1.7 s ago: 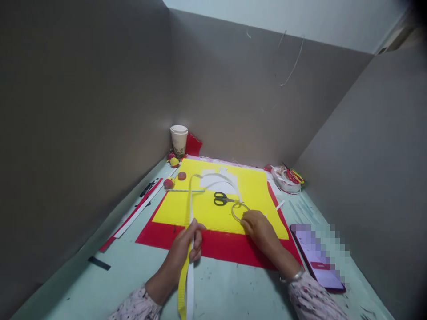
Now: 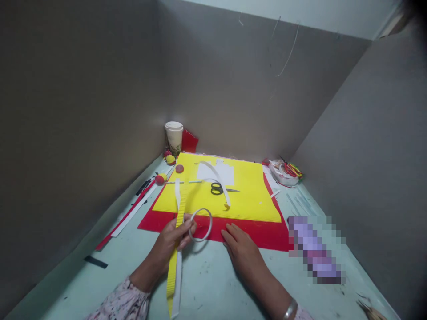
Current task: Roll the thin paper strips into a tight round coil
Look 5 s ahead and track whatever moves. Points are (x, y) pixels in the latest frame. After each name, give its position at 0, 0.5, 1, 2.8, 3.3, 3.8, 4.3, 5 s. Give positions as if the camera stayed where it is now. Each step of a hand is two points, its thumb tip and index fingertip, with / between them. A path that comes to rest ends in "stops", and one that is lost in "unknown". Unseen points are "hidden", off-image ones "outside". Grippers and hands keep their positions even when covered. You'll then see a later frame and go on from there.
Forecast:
yellow and white paper strips: (179, 222) (153, 217) (168, 223) (174, 222) (174, 221) (168, 223) (167, 224) (122, 186)
thin metal ring: (200, 225) (171, 211) (186, 224) (187, 230) (186, 230) (183, 226) (182, 226) hidden
light blue pencil: (187, 182) (187, 182) (176, 180) (181, 221) (182, 220) (177, 223) (178, 224) (166, 177)
left hand: (194, 220)/(192, 224) (158, 204)/(159, 218) (178, 210)/(175, 228) (190, 215)/(183, 230) (191, 216)/(185, 230) (185, 211)/(186, 228) (185, 212)/(191, 216) (174, 180)/(170, 180)
right hand: (230, 244)/(221, 232) (223, 234)/(220, 227) (197, 182)/(193, 179) (224, 176)/(225, 174) unknown

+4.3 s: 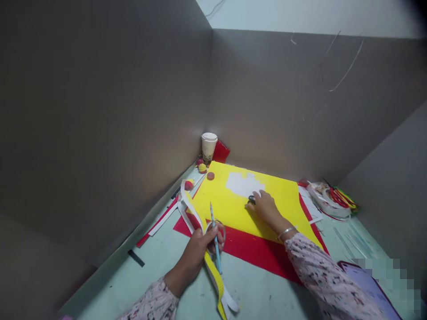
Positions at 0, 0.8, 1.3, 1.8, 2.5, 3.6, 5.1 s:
yellow and white paper strips: (200, 233) (165, 188) (160, 195) (187, 201) (259, 219) (325, 239) (294, 258)
thin metal ring: (214, 238) hidden hidden hidden hidden (217, 193) (223, 196)
light blue pencil: (216, 238) (205, 185) (193, 194) (189, 202) stops
black-handled scissors: (256, 201) (260, 203) (260, 204) (265, 207) (281, 216) stops
left hand: (220, 225)/(223, 229) (208, 188)/(204, 187) (192, 198)/(189, 191) unknown
right hand: (244, 206)/(246, 197) (255, 210)/(254, 199) (265, 208)/(261, 207) (232, 205)/(228, 194) (272, 240)/(262, 241) (340, 227)/(334, 221) (316, 180)/(316, 179)

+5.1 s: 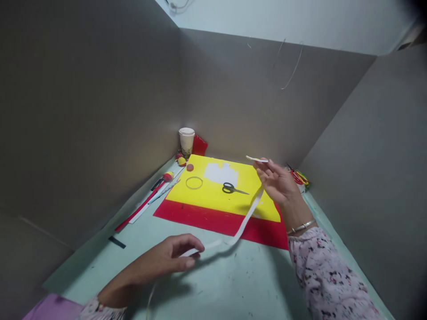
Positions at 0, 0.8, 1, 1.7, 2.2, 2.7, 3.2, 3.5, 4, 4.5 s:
yellow and white paper strips: (246, 220) (234, 224) (230, 222) (228, 205) (226, 204) (226, 204) (243, 219) (242, 225) (232, 226) (225, 223)
left hand: (197, 258)/(202, 250) (222, 203)/(225, 201) (228, 210)/(231, 208) (223, 202)/(220, 207) (216, 192)/(215, 195) (199, 181)/(202, 178) (233, 222)/(233, 202) (233, 212)/(232, 219) (205, 197)/(207, 192) (206, 201)/(203, 199)
right hand: (266, 163)/(266, 162) (233, 202)/(231, 205) (230, 212)/(230, 198) (234, 207)/(227, 206) (231, 211)/(230, 216) (233, 209)/(232, 213) (243, 193)/(239, 192) (244, 192)/(242, 189) (265, 192)/(259, 186) (247, 191)/(240, 186)

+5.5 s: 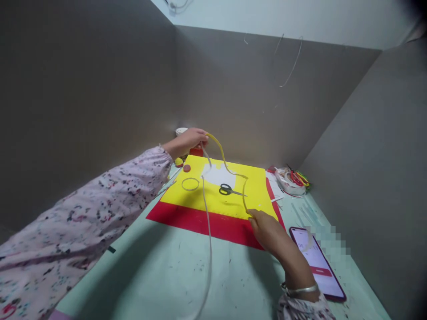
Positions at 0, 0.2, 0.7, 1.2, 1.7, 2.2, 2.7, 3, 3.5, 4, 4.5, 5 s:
yellow and white paper strips: (217, 158) (212, 138) (240, 153) (221, 195) (212, 202) (212, 204) (220, 206) (221, 207) (221, 207) (221, 206) (223, 204) (228, 203)
right hand: (252, 220)/(246, 213) (265, 213)/(261, 207) (256, 219)/(258, 208) (224, 219)/(227, 228) (210, 237)/(207, 246) (208, 240)/(209, 257) (221, 212)/(220, 220) (222, 215)/(221, 223) (221, 216)/(220, 224) (221, 217)/(221, 225) (220, 215)/(221, 224) (226, 209)/(229, 216)

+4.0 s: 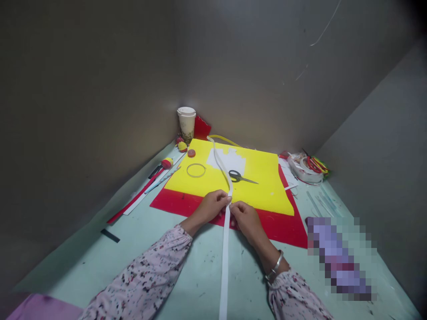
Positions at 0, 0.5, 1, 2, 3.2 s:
yellow and white paper strips: (230, 194) (232, 191) (237, 191) (231, 176) (239, 181)
left hand: (232, 198)/(228, 203) (233, 196)/(228, 202) (235, 205)/(230, 209) (234, 201)/(226, 203) (234, 213)/(235, 216)
right hand: (230, 205)/(230, 214) (229, 204)/(230, 212) (236, 197)/(238, 204) (237, 205)/(236, 203) (232, 219)/(229, 218)

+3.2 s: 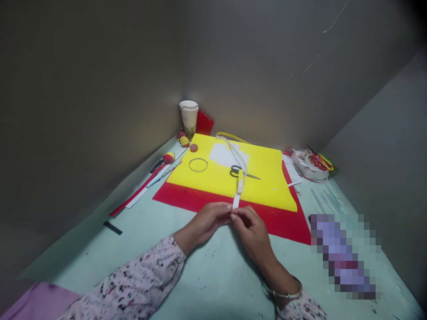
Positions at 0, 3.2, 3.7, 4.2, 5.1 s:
yellow and white paper strips: (241, 176) (236, 185) (236, 185) (239, 183) (234, 184)

